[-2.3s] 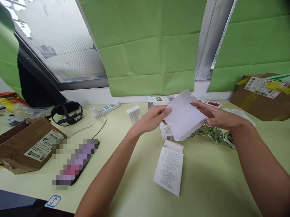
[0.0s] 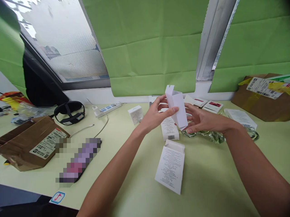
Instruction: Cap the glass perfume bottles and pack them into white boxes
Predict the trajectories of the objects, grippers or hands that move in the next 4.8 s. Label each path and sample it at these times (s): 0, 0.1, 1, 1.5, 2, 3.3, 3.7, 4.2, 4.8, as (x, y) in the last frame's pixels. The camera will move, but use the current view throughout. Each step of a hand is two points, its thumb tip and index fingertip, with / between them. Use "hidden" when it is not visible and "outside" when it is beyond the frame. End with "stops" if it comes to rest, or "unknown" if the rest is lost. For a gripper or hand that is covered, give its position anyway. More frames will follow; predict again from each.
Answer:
plain white cardboard insert: (178, 108) (178, 109) (196, 98) (198, 93) (195, 104) (175, 121) (174, 121) (171, 123) (170, 121)
white perfume box with printed text: (171, 167) (171, 167) (171, 167) (182, 136) (177, 138) (175, 141) stops
left hand: (179, 108)/(172, 97) (177, 106)/(173, 98) (174, 150)/(175, 141) (177, 133)/(175, 131) (177, 131)/(177, 133) (171, 135)/(172, 131) (165, 128)/(167, 128) (169, 135)/(174, 126) (169, 130)/(169, 126)
right hand: (188, 130)/(177, 102) (185, 130)/(176, 100) (198, 105)/(192, 102) (202, 102)/(197, 99) (198, 115)/(190, 108) (182, 129)/(183, 129) (186, 131)/(174, 124) (183, 132)/(176, 128) (181, 130)/(175, 127)

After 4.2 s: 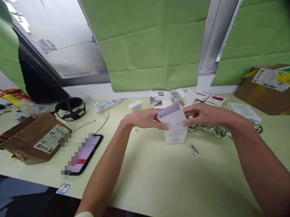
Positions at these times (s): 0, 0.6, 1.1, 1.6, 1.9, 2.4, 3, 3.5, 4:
plain white cardboard insert: (173, 116) (171, 114) (172, 114) (174, 111) (175, 114) (174, 117) (175, 121) (174, 123) (171, 123)
left hand: (170, 129)/(175, 120) (171, 124)/(170, 120) (170, 125)/(172, 118) (169, 121)/(175, 112) (171, 121)/(177, 112) (171, 123)/(177, 114) (172, 127)/(177, 116) (172, 131)/(177, 122) (172, 131)/(181, 123)
right hand: (185, 125)/(177, 122) (183, 124)/(176, 120) (186, 120)/(181, 115) (187, 119)/(182, 114) (187, 123)/(181, 116) (182, 116)/(178, 111) (178, 118)/(177, 118) (177, 123)/(178, 123) (175, 125)/(174, 129)

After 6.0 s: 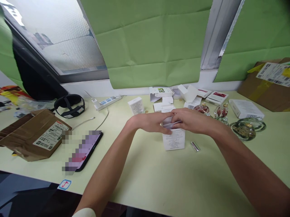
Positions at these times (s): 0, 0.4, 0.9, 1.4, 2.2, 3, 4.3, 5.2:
white perfume box with printed text: (174, 138) (175, 133) (156, 136) stops
clear round glass perfume bottle: (194, 122) (194, 122) (194, 122) (194, 122) (200, 122) (201, 123) (204, 125) (204, 122)
tiny silver spray nozzle: (137, 127) (137, 127) (137, 127) (137, 127) (137, 127) (207, 110) (200, 119) hidden
left hand: (173, 134)/(177, 123) (165, 122)/(173, 116) (150, 123)/(158, 119) (149, 117)/(152, 113) (138, 129)/(138, 128) (196, 113)/(198, 111) (195, 124)/(192, 121) (191, 120)/(189, 118)

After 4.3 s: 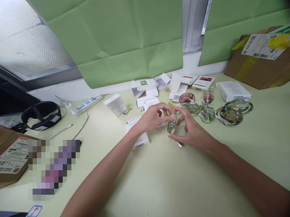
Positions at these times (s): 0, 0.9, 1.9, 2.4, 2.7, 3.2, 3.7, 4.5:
silver cylindrical cap: (179, 143) (179, 143) (179, 143) (179, 143) (181, 144) (170, 120) (168, 111) (169, 113)
clear round glass perfume bottle: (172, 125) (172, 121) (171, 121) (171, 119) (170, 122) (171, 123) (169, 124) (169, 125)
left hand: (176, 118)/(174, 116) (172, 115)/(171, 112) (162, 122)/(173, 115) (174, 140)/(184, 136) (174, 144)/(180, 148) (168, 124)/(171, 121) (169, 112)/(172, 105) (171, 116)/(174, 114)
right hand: (171, 135)/(173, 108) (177, 124)/(170, 112) (178, 122)/(171, 114) (180, 123)/(171, 113) (179, 124)/(171, 113) (179, 124)/(171, 112) (177, 127)/(174, 108) (176, 128)/(169, 114)

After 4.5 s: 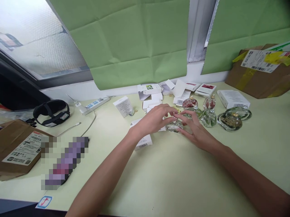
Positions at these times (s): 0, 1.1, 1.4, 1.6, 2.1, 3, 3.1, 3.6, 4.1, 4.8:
white perfume box with printed text: (144, 140) (139, 137) (145, 119) (161, 128) (169, 125) (176, 136) stops
silver cylindrical cap: (174, 116) (177, 118) (186, 112) (200, 104) (234, 91) (199, 117) (196, 117) (192, 114) (187, 116) (184, 120)
clear round glass perfume bottle: (174, 126) (176, 126) (180, 121) (189, 114) (208, 107) (182, 121) (181, 120) (182, 121) (179, 122) (177, 124)
left hand: (177, 117)/(180, 116) (142, 129)/(140, 127) (147, 113)/(148, 116) (164, 120)/(166, 124) (173, 120)/(187, 107) (177, 130)/(197, 113) (177, 130)/(196, 114) (181, 128)/(180, 119) (178, 128)/(177, 120) (174, 129)/(174, 123)
right hand: (180, 129)/(174, 116) (179, 128)/(176, 111) (185, 122)/(185, 106) (193, 116)/(200, 97) (212, 111)/(245, 80) (193, 127)/(210, 112) (192, 127)/(206, 112) (190, 126)/(195, 107) (187, 128)/(186, 110) (188, 125)/(183, 114)

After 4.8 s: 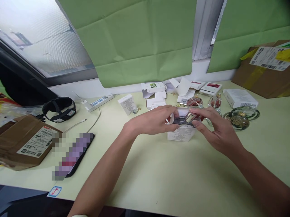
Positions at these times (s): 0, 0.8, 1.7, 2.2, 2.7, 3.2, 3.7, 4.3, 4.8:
silver cylindrical cap: (190, 117) (184, 119) (181, 122) (179, 124) (179, 124) hidden hidden hidden hidden
clear round glass perfume bottle: (182, 122) (177, 122) (176, 122) (177, 125) (179, 126) hidden hidden hidden hidden
left hand: (179, 127)/(178, 120) (176, 127)/(175, 121) (175, 126)/(177, 119) (171, 122)/(182, 113) (174, 123)/(179, 120) (178, 121)/(184, 121) (175, 124)/(182, 121) (176, 127)/(184, 121) (176, 126)/(183, 120)
right hand: (193, 123)/(189, 111) (187, 129)/(184, 112) (187, 129)/(179, 124) (195, 116)/(192, 112) (189, 121)/(186, 117) (188, 123)/(183, 116) (189, 125)/(185, 115) (190, 124)/(185, 120) (190, 127)/(185, 124)

